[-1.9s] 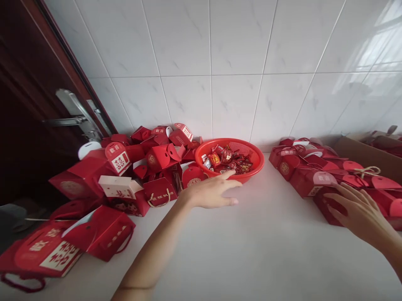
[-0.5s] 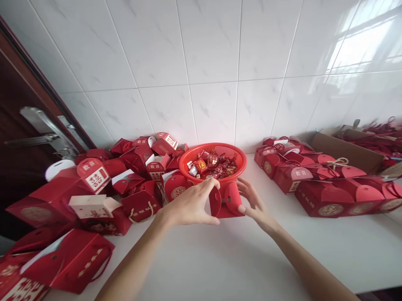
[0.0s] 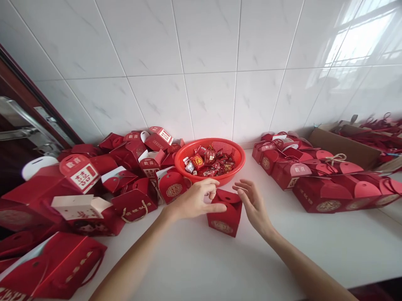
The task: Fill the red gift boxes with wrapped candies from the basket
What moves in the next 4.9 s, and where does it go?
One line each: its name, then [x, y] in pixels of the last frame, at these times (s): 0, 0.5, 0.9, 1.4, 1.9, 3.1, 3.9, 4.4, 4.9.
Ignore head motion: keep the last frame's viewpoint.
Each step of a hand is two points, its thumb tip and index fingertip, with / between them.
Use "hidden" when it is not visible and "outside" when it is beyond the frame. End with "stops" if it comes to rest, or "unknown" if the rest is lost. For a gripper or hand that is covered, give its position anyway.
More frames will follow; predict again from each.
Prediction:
handful of wrapped candies: hidden hidden hidden hidden hidden hidden hidden [232, 148] [254, 180]
left hand: [227, 209]/[210, 202] [218, 225]/[224, 206] [218, 214]/[226, 193] [213, 202]/[212, 209] [219, 211]/[218, 222] [219, 212]/[221, 181] [230, 154]/[228, 153] [232, 150]/[230, 147] [233, 161]/[234, 159]
right hand: [240, 189]/[239, 183] [227, 203]/[228, 193] [231, 198]/[232, 188] [248, 185]/[246, 182] [241, 199]/[231, 199] [234, 215]/[240, 211] [241, 191]/[240, 194] [250, 181]/[245, 182] [256, 178]/[256, 185]

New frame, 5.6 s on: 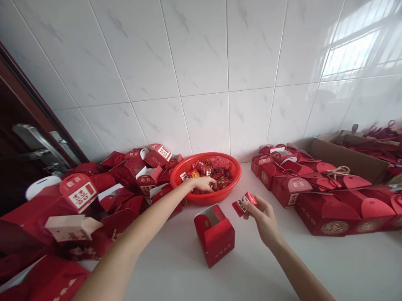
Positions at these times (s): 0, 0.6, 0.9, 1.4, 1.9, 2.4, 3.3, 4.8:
right hand: [242, 200]/[246, 208] [242, 201]/[245, 208] [241, 201]/[245, 208] [241, 200]/[245, 208] [241, 201]/[244, 207] [242, 199]/[243, 205] [242, 198]/[241, 206] [250, 194]/[243, 191]

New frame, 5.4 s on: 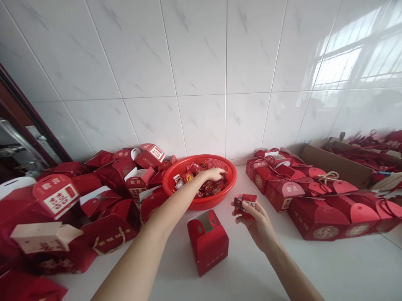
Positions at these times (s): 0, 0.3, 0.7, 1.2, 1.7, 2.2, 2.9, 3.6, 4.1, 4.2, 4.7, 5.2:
handful of wrapped candies: [244, 205] [243, 205] [242, 206] [243, 207] [244, 206] [244, 208] [242, 209] [232, 204] [218, 183] [216, 187] [215, 199] [208, 204]
left hand: [228, 175]/[228, 174] [225, 175]/[223, 173] [227, 176]/[226, 174] [228, 162]/[225, 164] [244, 203]/[252, 195] [200, 181]/[199, 182] [201, 187]/[200, 179] [212, 209]/[211, 195] [201, 219]/[202, 230] [204, 223]/[202, 234] [206, 218]/[196, 228] [194, 231]/[206, 230]
right hand: [243, 201]/[237, 199] [241, 203]/[236, 200] [236, 210]/[234, 201] [237, 209]/[235, 202] [244, 200]/[237, 199] [243, 201]/[236, 201] [240, 202]/[234, 203] [229, 200]/[227, 201] [211, 184]/[210, 181] [208, 191]/[207, 186] [210, 201]/[206, 197] [202, 208]/[198, 203]

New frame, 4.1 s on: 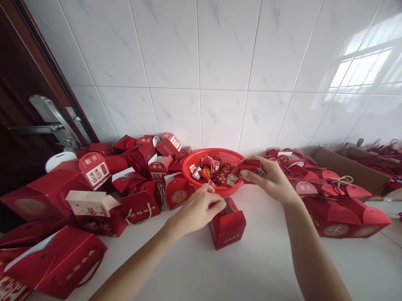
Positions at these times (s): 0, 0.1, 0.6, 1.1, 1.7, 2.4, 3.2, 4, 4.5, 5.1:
small red gift box: [227, 224] [228, 224] [226, 226] [230, 220] [228, 211] stops
handful of wrapped candies: [246, 171] [244, 174] [244, 181] [239, 186] [239, 189] [226, 190] [234, 190] [229, 189] [224, 194] [228, 201]
left hand: [225, 202]/[223, 212] [228, 205]/[223, 216] [227, 203]/[217, 210] [217, 212]/[227, 213] [217, 221]/[231, 198] [221, 225]/[225, 204] [221, 226]/[225, 193] [223, 227]/[227, 198] [223, 225]/[226, 206] [224, 227]/[228, 196]
right hand: [241, 171]/[238, 169] [238, 176]/[235, 173] [239, 185]/[233, 182] [231, 191]/[225, 187] [235, 191]/[234, 192] [218, 196]/[215, 193] [229, 195]/[236, 199] [222, 193]/[226, 195] [222, 200]/[226, 198] [231, 202]/[234, 201]

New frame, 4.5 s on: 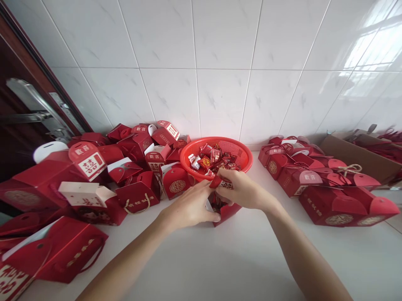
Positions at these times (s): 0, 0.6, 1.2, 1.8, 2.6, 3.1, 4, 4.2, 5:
handful of wrapped candies: [220, 187] [225, 193] [219, 200] [219, 200] hidden hidden hidden hidden hidden
left hand: [221, 216]/[224, 197] [222, 218]/[226, 186] [219, 217]/[221, 183] [210, 202]/[216, 185] [206, 206]/[218, 190] [215, 203]/[228, 185] [232, 209]/[231, 192] [233, 209]/[231, 190] [237, 222]/[234, 188]
right hand: [220, 191]/[224, 189] [230, 193]/[233, 192] [236, 202]/[228, 189] [235, 202]/[231, 195] [236, 196]/[233, 188] [234, 196]/[232, 190] [234, 195]/[237, 199] [237, 196]/[236, 200] [237, 196]/[235, 197]

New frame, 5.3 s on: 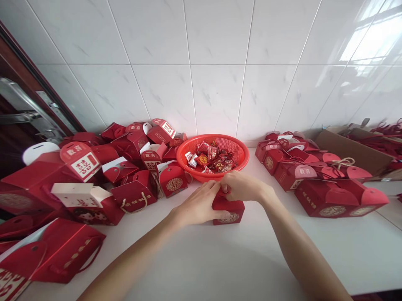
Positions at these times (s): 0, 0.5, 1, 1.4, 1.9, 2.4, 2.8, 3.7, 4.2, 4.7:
small red gift box: [229, 207] [228, 207] [229, 205] [231, 206] [261, 211] [289, 202] [332, 202] stops
left hand: [233, 217]/[229, 189] [233, 217]/[230, 190] [230, 217]/[230, 182] [230, 219]/[230, 180] [236, 226]/[233, 185] [233, 222]/[232, 189] [232, 221]/[233, 192] [229, 226]/[233, 198] [197, 178]/[203, 162] [165, 163]/[167, 164]
right hand: [231, 194]/[229, 198] [231, 196]/[229, 199] [234, 196]/[234, 196] [235, 196]/[235, 198] [269, 201]/[270, 205] [302, 189]/[293, 191] [252, 207]/[247, 195] [294, 207]/[288, 207] [263, 194]/[259, 196] [224, 208]/[217, 210]

